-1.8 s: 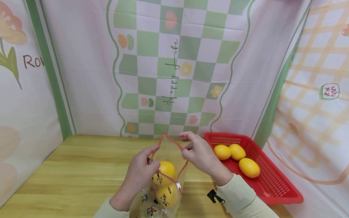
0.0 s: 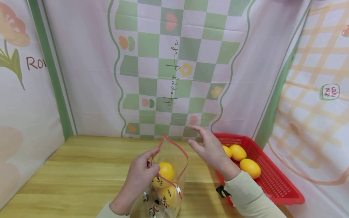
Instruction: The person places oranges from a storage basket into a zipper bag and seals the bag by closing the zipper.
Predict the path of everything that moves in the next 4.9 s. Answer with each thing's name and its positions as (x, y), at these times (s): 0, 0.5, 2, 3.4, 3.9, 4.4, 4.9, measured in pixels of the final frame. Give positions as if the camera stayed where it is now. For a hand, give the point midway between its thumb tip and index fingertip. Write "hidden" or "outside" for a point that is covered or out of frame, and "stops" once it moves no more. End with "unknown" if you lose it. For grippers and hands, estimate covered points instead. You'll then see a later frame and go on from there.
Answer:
right hand: (197, 134) (207, 131) (230, 131) (245, 146) (248, 152) (249, 156) (250, 163)

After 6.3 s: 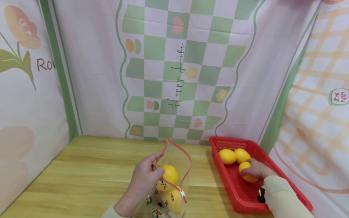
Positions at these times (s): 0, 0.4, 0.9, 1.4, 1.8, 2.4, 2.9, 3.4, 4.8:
orange: (248, 172) (246, 166) (243, 160) (236, 154) (231, 150) (222, 147) (213, 143) (203, 141) (180, 148)
right hand: (251, 167) (249, 161) (247, 154) (241, 150) (236, 146) (226, 142) (218, 139) (208, 137) (182, 144)

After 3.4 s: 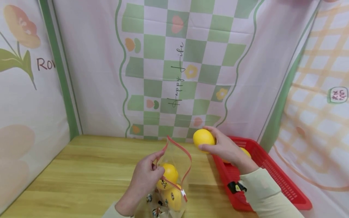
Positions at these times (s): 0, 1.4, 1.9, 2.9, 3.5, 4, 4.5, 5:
clear zipper bag with red seal: (167, 182) (170, 183) (170, 183) (169, 183) (169, 183) (168, 181) (168, 178) (170, 175)
orange: (204, 140) (181, 147) (178, 151) (174, 158) (173, 156) (171, 154) (172, 156) (174, 157)
left hand: (171, 159) (173, 160) (173, 160) (170, 159) (169, 157) (170, 152) (170, 149) (170, 145)
right hand: (209, 137) (183, 144) (181, 149) (180, 152) (191, 145) (191, 141) (193, 138) (194, 135)

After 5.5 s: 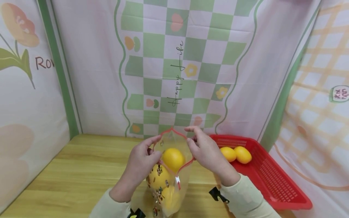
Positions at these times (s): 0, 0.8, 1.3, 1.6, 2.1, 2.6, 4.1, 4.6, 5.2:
orange: (173, 160) (178, 171) stops
left hand: (167, 144) (169, 150) (168, 149) stops
right hand: (192, 134) (194, 138) (196, 138) (201, 134) (207, 131) (211, 129) (230, 132) (232, 136) (232, 141)

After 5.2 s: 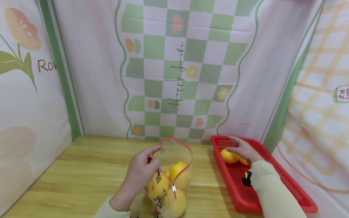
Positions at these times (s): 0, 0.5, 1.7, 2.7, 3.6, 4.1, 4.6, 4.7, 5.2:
orange: (229, 156) (229, 156) (229, 161) (231, 166) (230, 153) (229, 149) (230, 144) (230, 143) (226, 137)
right hand: (234, 142) (233, 147) (231, 156) (234, 163) (233, 152) (233, 145) (233, 139) (233, 138) (230, 132)

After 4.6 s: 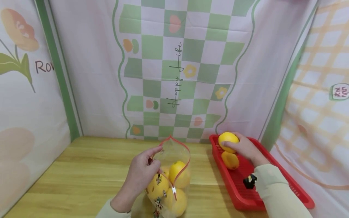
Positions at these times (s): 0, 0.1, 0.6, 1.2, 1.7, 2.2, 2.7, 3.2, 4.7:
orange: (228, 142) (228, 141) (224, 135) (213, 132) (201, 132) (191, 133) (182, 138) (179, 144) (177, 153)
right hand: (232, 138) (232, 137) (228, 130) (216, 129) (203, 129) (194, 132) (185, 137) (182, 144) (180, 152)

